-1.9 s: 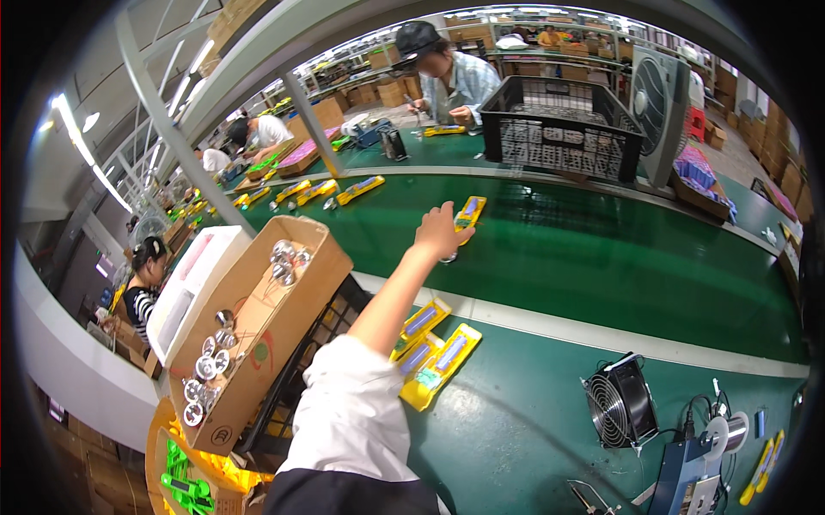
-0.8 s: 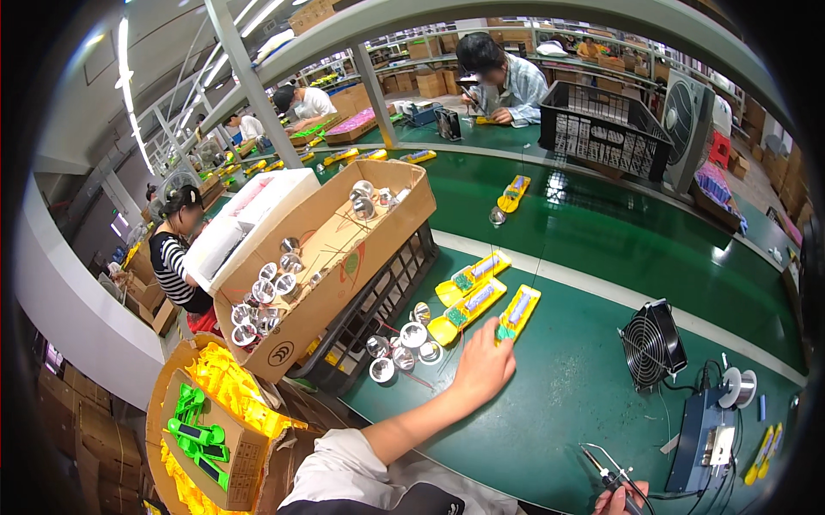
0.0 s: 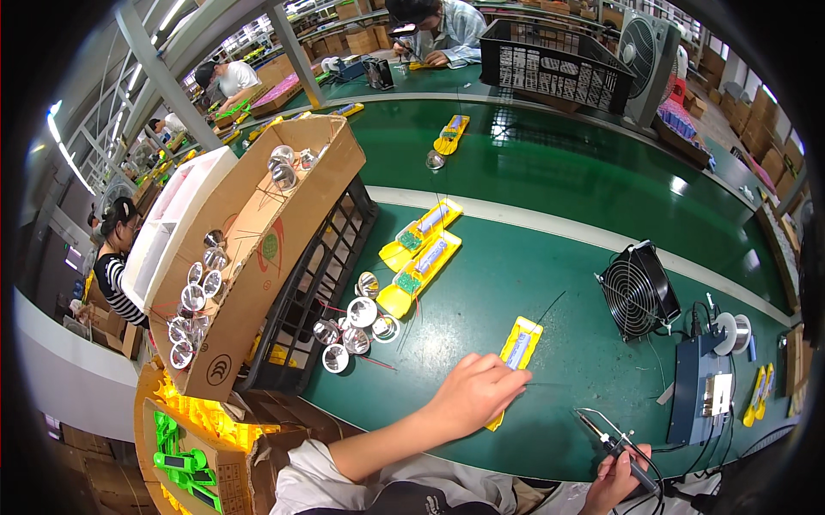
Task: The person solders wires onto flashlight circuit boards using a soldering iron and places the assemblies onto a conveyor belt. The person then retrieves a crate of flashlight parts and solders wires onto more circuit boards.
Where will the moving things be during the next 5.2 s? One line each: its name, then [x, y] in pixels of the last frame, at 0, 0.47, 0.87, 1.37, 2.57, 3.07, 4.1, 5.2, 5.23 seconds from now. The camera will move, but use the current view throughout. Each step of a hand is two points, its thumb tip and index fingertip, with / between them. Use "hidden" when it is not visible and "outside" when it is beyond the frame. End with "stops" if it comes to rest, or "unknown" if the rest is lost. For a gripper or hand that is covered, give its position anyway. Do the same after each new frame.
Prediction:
soldering iron with solder feed tube: [619, 452] [620, 449] [621, 444] [624, 437] [617, 446] [613, 448] [610, 458] [550, 460] [549, 460]
silver LED reflector with wires: [326, 332] [326, 332] [326, 332] [326, 332] [331, 332] [325, 332] [437, 403] [463, 446] [462, 446]
left hand: [515, 390]/[520, 382] [514, 364]/[515, 344] [519, 370]/[520, 348] [355, 341]/[345, 329] [335, 332]/[335, 320] [329, 324]/[328, 322] [455, 402]/[446, 368] [484, 429]/[479, 423] [484, 429]/[480, 423]
right hand: [625, 450]/[626, 451] [627, 447]/[626, 448] [627, 445]/[626, 445] [633, 438]/[629, 439] [627, 449]/[627, 447] [625, 449]/[626, 447] [618, 458]/[619, 458] [535, 470]/[566, 463] [536, 469]/[567, 462]

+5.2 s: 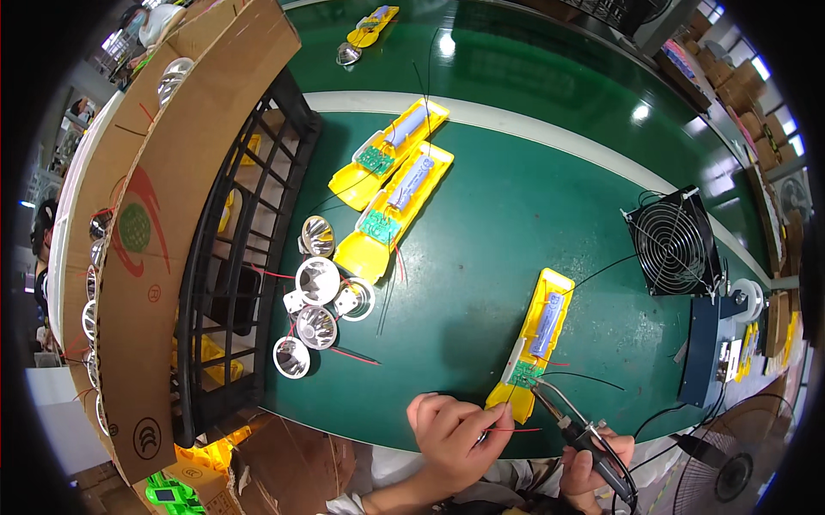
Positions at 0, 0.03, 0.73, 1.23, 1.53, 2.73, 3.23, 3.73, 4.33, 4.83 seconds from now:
soldering iron with solder feed tube: [583, 440] [582, 440] [582, 431] [583, 430] [582, 431] [606, 439] [600, 442] [593, 435] stops
silver LED reflector with wires: [481, 436] [480, 437] [480, 432] [479, 433] [478, 433] [453, 420] hidden hidden hidden hidden
left hand: [502, 410]/[500, 410] [502, 410]/[501, 409] [502, 405]/[500, 404] [499, 403]/[498, 405] [497, 404]/[497, 406] [486, 425]/[490, 405] [491, 419]/[493, 413] [506, 404]/[505, 406] stops
right hand: [570, 457]/[599, 440] [572, 455]/[600, 439] [583, 443]/[598, 427] [585, 440]/[598, 427] [580, 442]/[598, 426] [608, 455]/[617, 443] [606, 459]/[616, 441] [602, 443]/[607, 429] stops

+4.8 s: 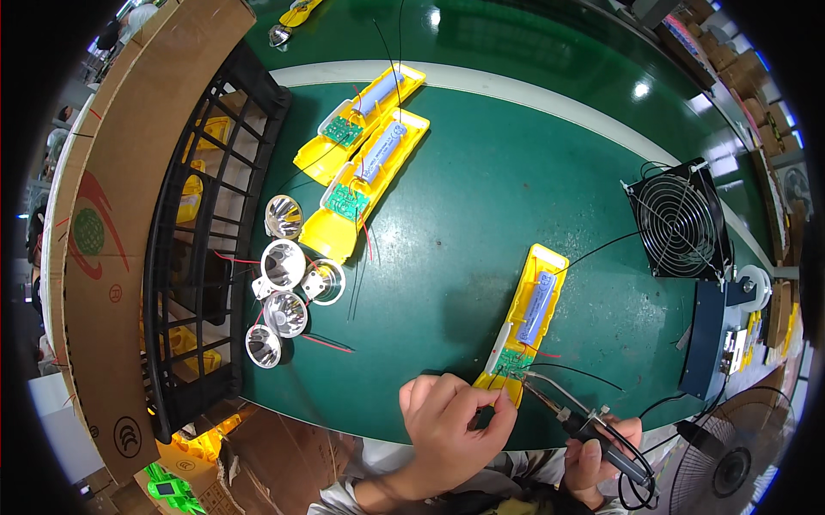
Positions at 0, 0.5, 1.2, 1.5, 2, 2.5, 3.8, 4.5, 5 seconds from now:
yellow flashlight housing with battery and board: [527, 324] [527, 324] [527, 324] [526, 325] [520, 328] [513, 133] outside stops
yellow flashlight housing with battery and board: [365, 183] [365, 183] [365, 183] [365, 183] [365, 183] [365, 183] [414, 205] [542, 331] [542, 331]
soldering iron with solder feed tube: [584, 430] [584, 429] [594, 432] [598, 433] [606, 431] [632, 409] [643, 380] [656, 378] [655, 382]
silver LED reflector with wires: hidden hidden hidden [475, 415] hidden hidden [455, 6] stops
silver LED reflector with wires: [285, 313] [285, 313] [285, 313] [285, 313] [285, 313] [285, 313] [285, 313] [293, 312] [372, 350]
left hand: [497, 393]/[491, 402] [498, 393]/[493, 401] [497, 392]/[491, 401] [493, 390]/[490, 393] [484, 391]/[476, 380] [518, 201]/[483, 167] [441, 275]/[425, 272] [320, 343]/[326, 330] [344, 352]/[340, 349]
right hand: [594, 441]/[601, 426] [591, 442]/[603, 425] [601, 449]/[613, 434] [605, 449]/[614, 431] [614, 442]/[620, 428] [636, 417]/[635, 408] [645, 388]/[642, 384] [655, 383]/[658, 382] [662, 385]/[659, 383]

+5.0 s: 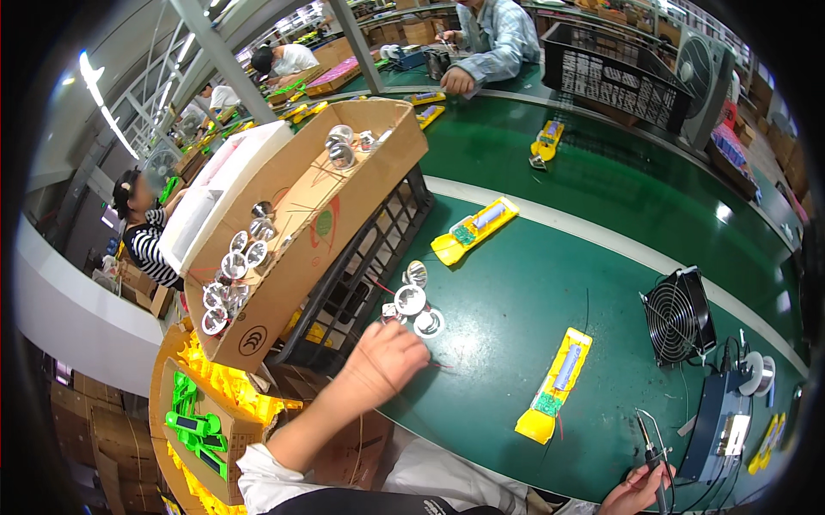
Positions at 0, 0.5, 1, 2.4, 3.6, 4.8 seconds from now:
soldering iron with solder feed tube: [656, 463] [651, 471] [621, 470] [600, 465] [598, 466] [611, 479]
silver LED reflector with wires: [444, 367] [487, 405] [505, 433] hidden hidden hidden
left hand: [424, 365]/[422, 362] [507, 426]/[508, 422] [525, 431]/[519, 428] unknown
right hand: [661, 466]/[659, 465] [659, 474]/[655, 474] [633, 474]/[637, 472] [606, 462]/[617, 465] [608, 465]/[618, 467] [622, 482]/[625, 480]

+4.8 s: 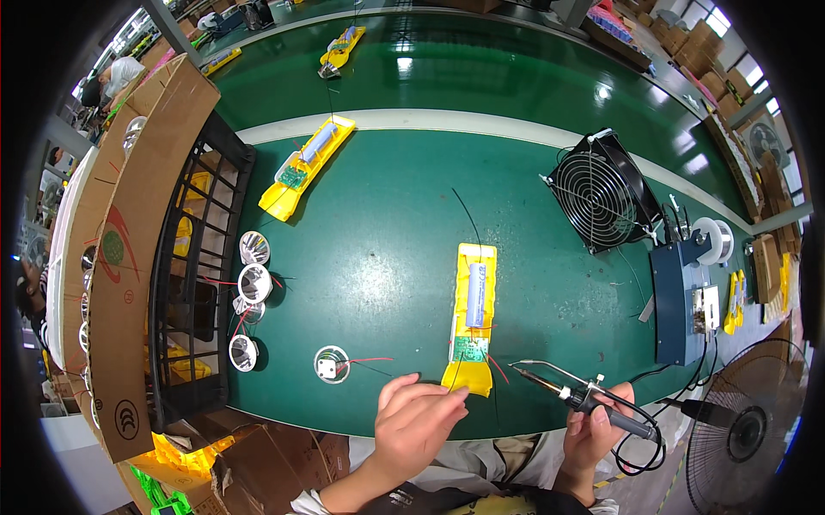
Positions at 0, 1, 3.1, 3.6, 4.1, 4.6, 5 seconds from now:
soldering iron with solder feed tube: [586, 403] [571, 386] [576, 389] [570, 387] stops
left hand: [459, 410]/[460, 401] [479, 388]/[469, 389] [477, 391]/[470, 391] [476, 389]/[469, 389] [476, 390]/[467, 390] [471, 395]/[464, 390] [470, 395]/[462, 392]
right hand: [603, 405]/[603, 396] [584, 385]/[591, 377] [594, 380]/[600, 382] [587, 380]/[594, 379] [581, 385]/[591, 381] stops

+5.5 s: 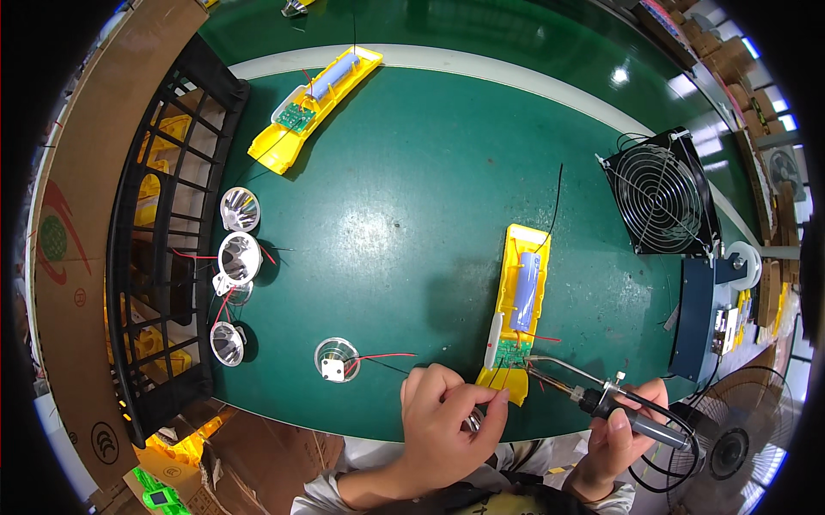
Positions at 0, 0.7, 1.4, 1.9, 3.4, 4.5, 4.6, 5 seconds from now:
yellow flashlight housing with battery and board: [518, 313] [518, 313] [518, 313] [514, 312] [480, 184] outside stops
yellow flashlight housing with battery and board: [312, 108] [312, 108] [312, 108] [312, 108] [312, 108] [307, 108] [309, 112] [451, 243]
soldering iron with solder feed tube: [603, 404] [602, 405] [615, 409] [614, 408] [633, 383] [625, 364] [624, 373] [636, 386]
silver LED reflector with wires: [472, 421] [473, 422] [473, 418] [473, 413] hidden outside stops
left hand: [495, 396]/[488, 397] [497, 397]/[489, 402] [495, 394]/[487, 400] [490, 389]/[489, 383] [479, 268]/[443, 242] [292, 145]/[251, 118] [307, 155]/[267, 136] [454, 316]/[423, 303]
right hand: [621, 410]/[626, 398] [621, 409]/[623, 398] [639, 409]/[632, 404] [637, 409]/[632, 405] [639, 385]/[639, 380] [631, 369]/[630, 369] [630, 375]/[632, 376] [639, 388]/[639, 387]

